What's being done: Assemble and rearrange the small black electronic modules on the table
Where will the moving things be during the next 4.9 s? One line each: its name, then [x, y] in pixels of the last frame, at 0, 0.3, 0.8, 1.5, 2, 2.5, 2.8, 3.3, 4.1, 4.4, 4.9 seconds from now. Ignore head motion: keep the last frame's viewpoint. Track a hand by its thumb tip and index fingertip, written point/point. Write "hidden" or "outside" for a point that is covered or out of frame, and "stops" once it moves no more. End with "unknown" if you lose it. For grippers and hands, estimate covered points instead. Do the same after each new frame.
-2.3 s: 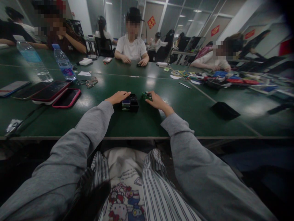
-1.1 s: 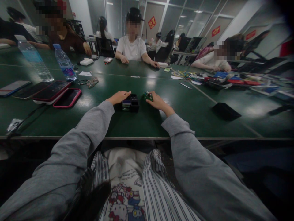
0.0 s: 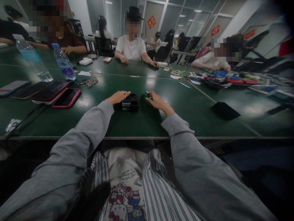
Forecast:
circuit board with blue screen: [126, 103] [126, 103] [126, 103] [126, 103] [126, 103] [126, 103] [126, 103] [125, 100] [123, 97] [124, 95] [124, 94]
green circuit board with screen: [147, 96] [148, 96] [147, 96] [147, 96] [147, 97] [147, 97] [147, 97] [146, 96] [139, 93] [137, 92] [135, 88]
left hand: [130, 92]/[129, 97] [130, 92]/[128, 97] [130, 92]/[129, 97] [130, 92]/[129, 98] [130, 92]/[128, 97] [130, 92]/[128, 97] [130, 92]/[128, 97] [128, 89]/[127, 97] [124, 86]/[125, 91] [126, 85]/[126, 90] [127, 83]/[128, 89]
right hand: [147, 99]/[148, 94] [147, 100]/[148, 94] [147, 100]/[147, 94] [147, 101]/[148, 94] [147, 101]/[147, 94] [147, 102]/[147, 94] [147, 102]/[147, 94] [146, 99]/[147, 94] [139, 97]/[139, 91] [137, 95]/[136, 89] [137, 89]/[134, 87]

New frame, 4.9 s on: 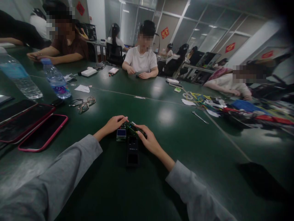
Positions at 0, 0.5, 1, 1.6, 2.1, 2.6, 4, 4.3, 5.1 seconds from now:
circuit board with blue screen: [121, 131] [121, 133] [120, 133] [123, 127] [121, 121] [122, 121] stops
green circuit board with screen: [136, 129] [134, 128] [136, 129] [137, 126] [141, 127] [142, 127] [140, 129] [142, 129] [143, 129]
left hand: [127, 118]/[127, 122] [127, 117]/[129, 123] [127, 120]/[128, 123] [127, 121]/[128, 117] [121, 114]/[120, 112] [120, 114]/[119, 112] [117, 113]/[120, 114] stops
right hand: [138, 132]/[134, 126] [140, 130]/[134, 125] [145, 129]/[141, 126] [140, 131]/[141, 125] [144, 131]/[145, 125] [144, 133]/[144, 126] [141, 135]/[142, 126] [142, 134]/[143, 126] [144, 131]/[146, 125]

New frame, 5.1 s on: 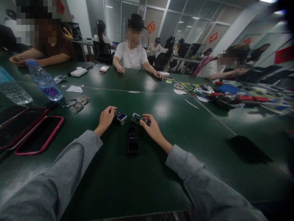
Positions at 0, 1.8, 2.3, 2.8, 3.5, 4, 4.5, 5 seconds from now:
green circuit board with screen: [140, 120] hidden hidden [212, 132] [123, 108] stops
black device front casing: [133, 141] [133, 141] [133, 141] [133, 141] [133, 141] [134, 132] [134, 130] [135, 124]
black back cover tray: [249, 150] [249, 150] [222, 138] [209, 132] [124, 110] stops
left hand: [114, 108]/[117, 109] [114, 108]/[116, 109] [114, 109]/[117, 111] [115, 111]/[117, 111] [117, 114]/[117, 110] [111, 109]/[111, 110] stops

